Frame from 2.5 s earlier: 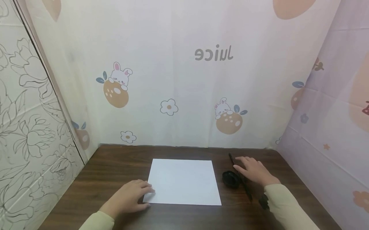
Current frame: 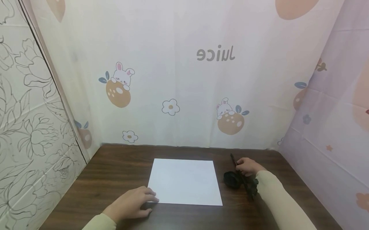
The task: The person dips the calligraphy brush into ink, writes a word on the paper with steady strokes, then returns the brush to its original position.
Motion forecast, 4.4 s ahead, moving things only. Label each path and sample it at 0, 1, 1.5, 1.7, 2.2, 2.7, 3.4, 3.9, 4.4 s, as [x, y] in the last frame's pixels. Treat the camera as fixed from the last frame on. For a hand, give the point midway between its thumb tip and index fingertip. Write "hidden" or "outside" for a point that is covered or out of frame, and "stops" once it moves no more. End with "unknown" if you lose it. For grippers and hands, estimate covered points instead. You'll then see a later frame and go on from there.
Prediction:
black calligraphy brush: [241, 175] [243, 172] [243, 164] [244, 160] [243, 150] [244, 147] [243, 152] stops
right hand: [244, 167] [248, 161] [249, 152] [250, 147] [250, 141] [253, 140] [252, 145] [252, 147] [251, 148]

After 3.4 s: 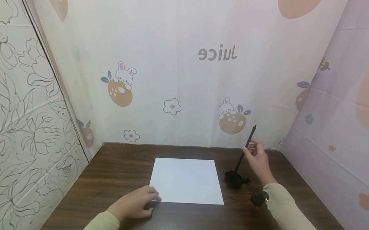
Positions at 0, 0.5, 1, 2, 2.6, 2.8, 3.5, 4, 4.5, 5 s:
black calligraphy brush: [245, 151] [245, 152] [244, 154] [248, 151] [249, 151] [250, 151] [251, 149] stops
right hand: [254, 145] [253, 147] [252, 148] [259, 145] [261, 144] [261, 143] [262, 142] stops

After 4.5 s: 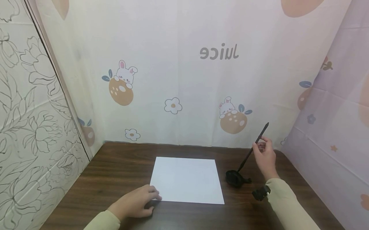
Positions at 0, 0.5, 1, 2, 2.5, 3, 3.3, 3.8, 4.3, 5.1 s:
black calligraphy brush: [253, 148] [254, 148] [255, 145] [242, 136] [224, 135] [209, 134] [201, 134] [187, 136] [177, 140] [169, 144]
right hand: [265, 140] [265, 140] [266, 138] [251, 129] [231, 129] [216, 128] [208, 128] [193, 131] [183, 135] [174, 140]

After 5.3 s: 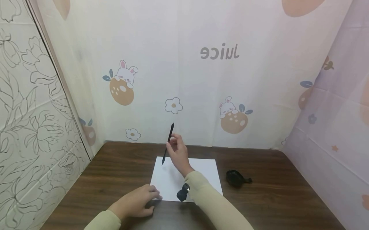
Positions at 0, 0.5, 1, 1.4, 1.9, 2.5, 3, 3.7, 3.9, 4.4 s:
black calligraphy brush: [168, 144] [165, 145] [165, 146] [164, 147] [164, 147] [163, 147] stops
right hand: [173, 140] [170, 141] [170, 142] [169, 143] [169, 143] [168, 144] stops

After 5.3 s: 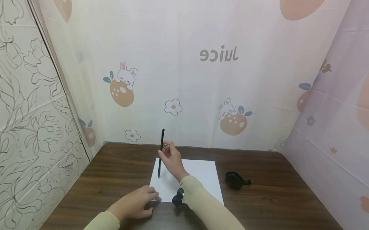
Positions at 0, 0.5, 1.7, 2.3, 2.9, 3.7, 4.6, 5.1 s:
black calligraphy brush: [161, 153] [160, 154] [159, 154] [161, 149] [166, 146] [167, 147] stops
right hand: [165, 148] [164, 149] [163, 149] [165, 144] [171, 142] [172, 144] stops

